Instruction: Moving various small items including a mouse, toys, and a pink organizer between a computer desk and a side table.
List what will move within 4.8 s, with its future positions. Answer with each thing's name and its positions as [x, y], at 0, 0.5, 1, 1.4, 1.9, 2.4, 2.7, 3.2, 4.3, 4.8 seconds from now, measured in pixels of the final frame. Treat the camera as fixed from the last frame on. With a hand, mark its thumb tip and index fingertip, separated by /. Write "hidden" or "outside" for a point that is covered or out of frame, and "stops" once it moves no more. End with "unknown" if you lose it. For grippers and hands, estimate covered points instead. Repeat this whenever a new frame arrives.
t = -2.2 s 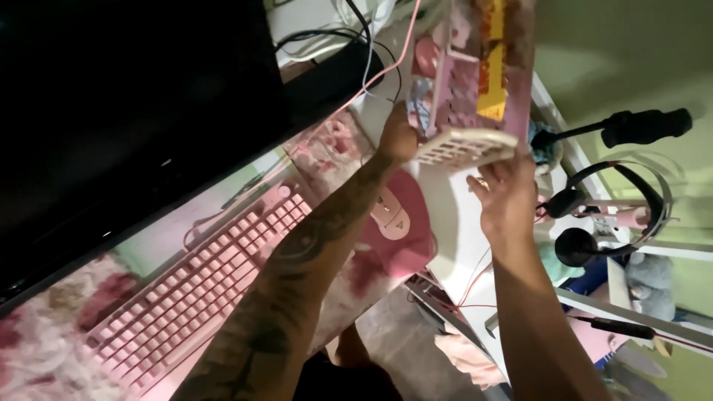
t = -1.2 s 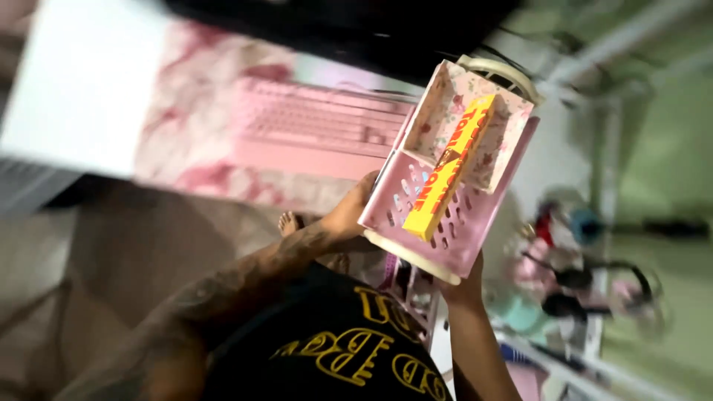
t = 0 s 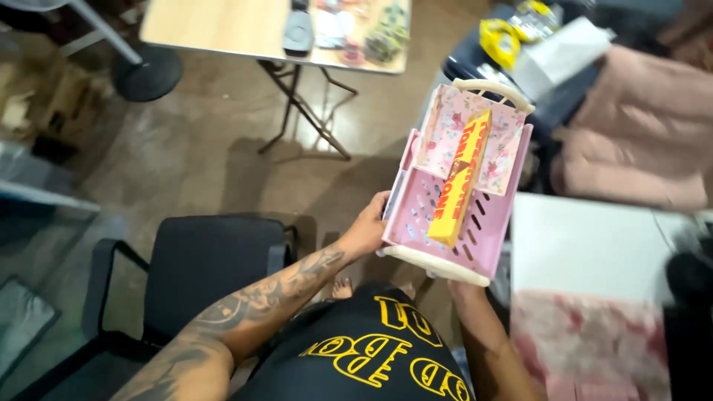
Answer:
pink tiered organizer with Toblerone box: [457, 184] [384, 79] [296, 41] [217, 19] outside outside outside outside outside outside
left hand: [406, 221]/[399, 195] [347, 115]/[345, 117] [274, 54]/[284, 49] [205, 25]/[213, 18] outside outside outside [215, 35]/[217, 34] outside outside
right hand: [468, 243]/[465, 212] [427, 109]/[414, 107] [343, 39]/[330, 48] [286, 23]/[279, 28] outside outside outside outside outside outside

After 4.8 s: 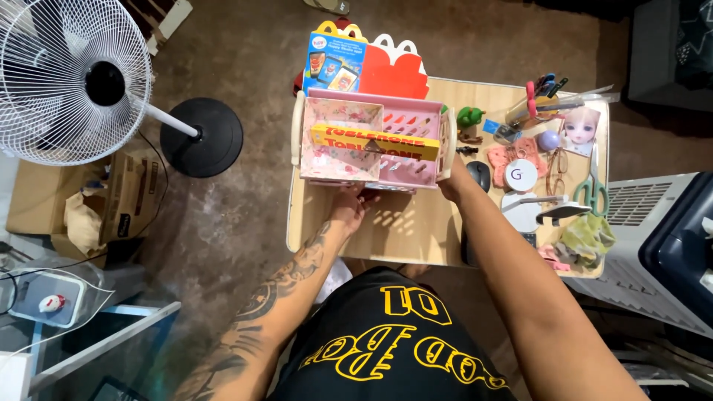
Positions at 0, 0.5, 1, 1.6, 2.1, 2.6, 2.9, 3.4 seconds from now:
left hand: [362, 181]/[362, 178] [361, 179]/[362, 178] [420, 210]/[419, 210] [659, 349]/[658, 340] outside outside outside outside
right hand: [428, 147]/[419, 143] [430, 147]/[420, 145] [485, 178]/[483, 166] [710, 368]/outside outside outside outside outside

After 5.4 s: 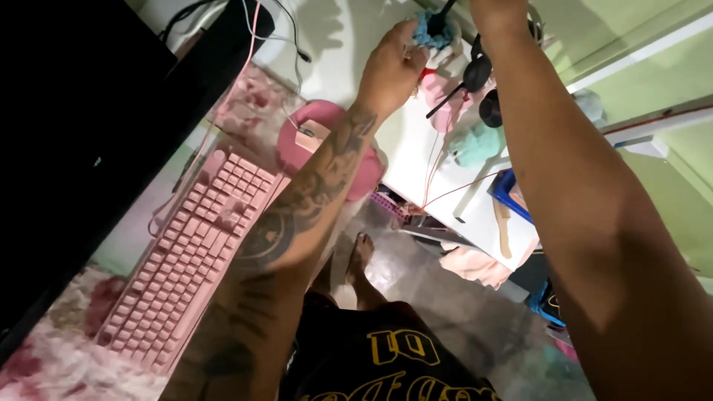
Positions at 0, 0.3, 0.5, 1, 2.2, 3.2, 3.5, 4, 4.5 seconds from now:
black phone stand with scrunchies: [437, 25] [425, 27] [403, 25] [357, 72] outside outside outside outside outside
left hand: [422, 50]/[413, 19] [416, 59]/[405, 36] [398, 63]/[386, 36] [361, 69]/[354, 54] outside outside outside outside outside

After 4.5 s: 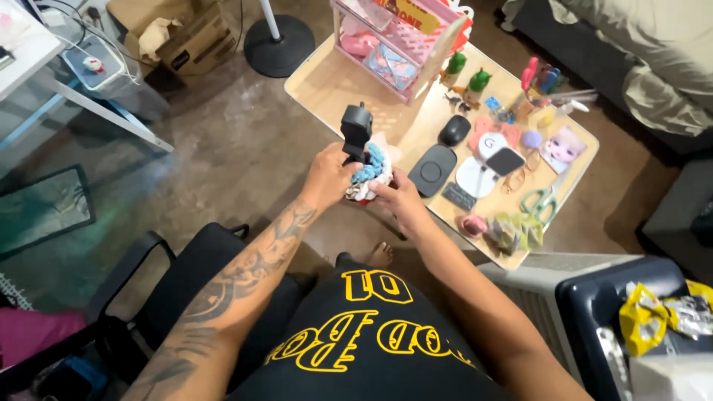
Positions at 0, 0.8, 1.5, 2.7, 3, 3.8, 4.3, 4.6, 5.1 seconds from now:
black phone stand with scrunchies: [363, 159] [329, 71] [330, 57] [329, 65] [329, 65] hidden hidden hidden hidden
left hand: [360, 166]/[363, 154] [319, 64]/[319, 60] [317, 40]/[324, 29] [417, 162]/[427, 154] [471, 254]/[487, 249] outside outside outside outside
right hand: [372, 186]/[377, 167] [328, 87]/[338, 81] [325, 72]/[340, 65] [424, 179]/[447, 177] [474, 262]/[498, 264] outside outside outside outside

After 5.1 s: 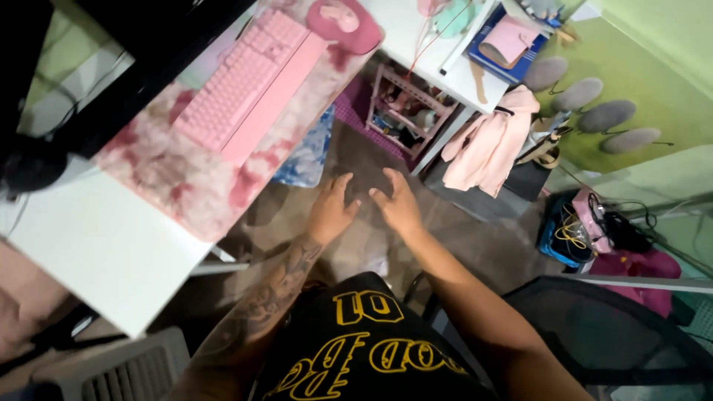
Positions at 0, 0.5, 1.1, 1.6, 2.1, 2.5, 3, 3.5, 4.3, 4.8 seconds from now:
black headset with microphone: hidden outside outside outside outside outside outside outside outside [412, 6]
left hand: [357, 203]/[349, 174] [399, 104]/[399, 75] [442, 37]/[449, 9] outside outside outside outside outside outside outside
right hand: [372, 192]/[385, 171] [414, 96]/[432, 82] [449, 40]/[468, 29] outside outside outside outside outside outside outside

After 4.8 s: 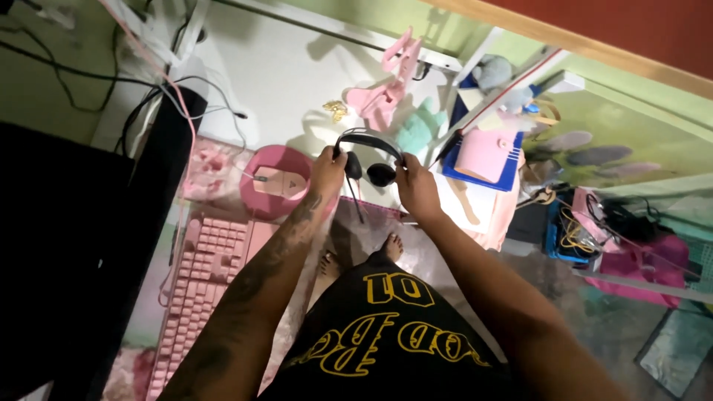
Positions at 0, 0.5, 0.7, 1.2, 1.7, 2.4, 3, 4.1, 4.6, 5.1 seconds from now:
black headset with microphone: [368, 158] [346, 151] [341, 151] [334, 150] [342, 157] stops
pink headphone stand: [388, 87] [388, 87] [388, 87] [388, 87] [388, 87] [388, 87] [385, 83] [301, 183] [247, 280] outside
small gold hair claw clip: [335, 109] [335, 109] [335, 109] [333, 105] [334, 106] [354, 128] [354, 139] [309, 250] [301, 346] outside
left hand: [343, 150]/[340, 152] [336, 177]/[330, 176] [331, 175]/[333, 181] [325, 166]/[333, 181] [313, 146]/[318, 153] [339, 108]/[346, 112] [350, 115]/[350, 120] [293, 248]/[300, 246] [280, 369]/[287, 358] outside
right hand: [397, 167]/[400, 159] [366, 130]/[366, 120] [353, 124]/[349, 117] [337, 110]/[334, 103] [328, 120]/[328, 103] [365, 120]/[364, 111] [391, 49]/[403, 43] [293, 182]/[284, 170] [284, 317]/[261, 285] outside

